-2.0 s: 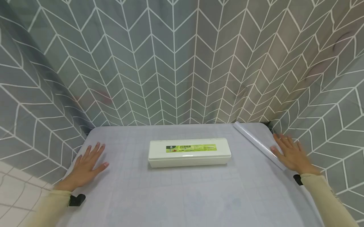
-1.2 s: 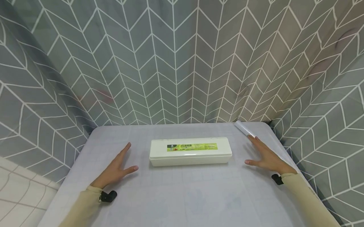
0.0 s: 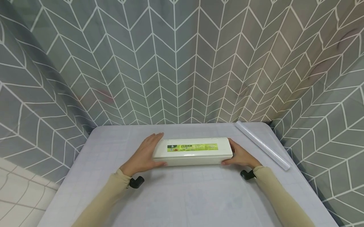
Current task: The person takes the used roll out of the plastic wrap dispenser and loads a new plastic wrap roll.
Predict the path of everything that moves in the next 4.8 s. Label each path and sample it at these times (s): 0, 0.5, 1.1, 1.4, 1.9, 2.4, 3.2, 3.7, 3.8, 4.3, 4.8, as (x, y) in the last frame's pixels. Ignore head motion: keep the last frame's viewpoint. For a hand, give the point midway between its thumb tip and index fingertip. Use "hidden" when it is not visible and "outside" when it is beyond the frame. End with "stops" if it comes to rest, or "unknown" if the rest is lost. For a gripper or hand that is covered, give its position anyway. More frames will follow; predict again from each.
left hand: (163, 149) (170, 149) (173, 149) (173, 150) stops

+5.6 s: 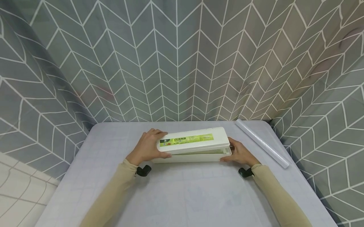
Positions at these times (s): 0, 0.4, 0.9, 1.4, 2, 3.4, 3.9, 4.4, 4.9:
white dispenser lid with green label: (184, 140) (172, 130) (157, 126) (143, 127) (130, 135) (121, 145) stops
left hand: (168, 146) (155, 137) (140, 134) (126, 137) (114, 146) (105, 159) (105, 160) (105, 160) (118, 154)

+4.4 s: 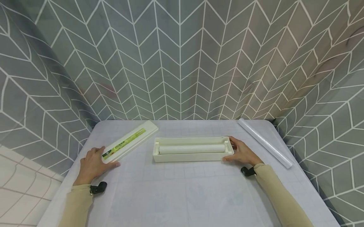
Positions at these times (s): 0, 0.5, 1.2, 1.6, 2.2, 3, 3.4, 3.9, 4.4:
left hand: (108, 157) (121, 152) (149, 155) (155, 154) (157, 152) stops
right hand: (223, 149) (222, 150) (222, 150) (225, 141) (218, 146) (211, 152) stops

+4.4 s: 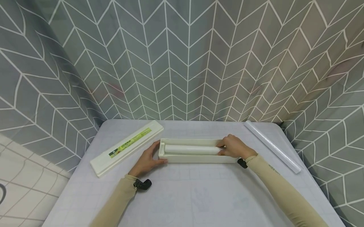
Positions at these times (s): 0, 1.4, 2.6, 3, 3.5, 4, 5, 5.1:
thin white used roll: (197, 150) (202, 127) (199, 128) (198, 129) stops
right hand: (217, 153) (223, 131) (217, 129) (215, 128) stops

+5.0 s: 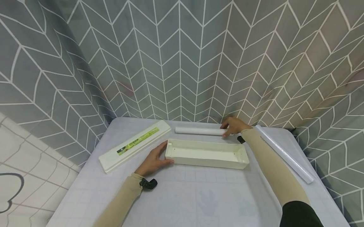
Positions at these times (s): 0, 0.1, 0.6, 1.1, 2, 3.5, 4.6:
shiny new plastic wrap roll: (283, 153) (283, 153) (283, 153) (283, 153) (283, 153) (283, 150) (269, 141)
right hand: (222, 133) (222, 133) (229, 132) (246, 133) (281, 146) (283, 150) (269, 140)

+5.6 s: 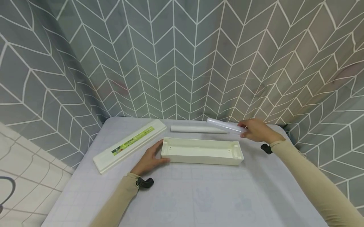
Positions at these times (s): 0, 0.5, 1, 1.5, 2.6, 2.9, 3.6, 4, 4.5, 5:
shiny new plastic wrap roll: (239, 130) (225, 132) (213, 136) (203, 142) (200, 149) stops
right hand: (239, 132) (225, 135) (212, 139) (202, 144) (200, 152) (200, 153) (200, 154) (200, 153) (203, 153) (205, 152)

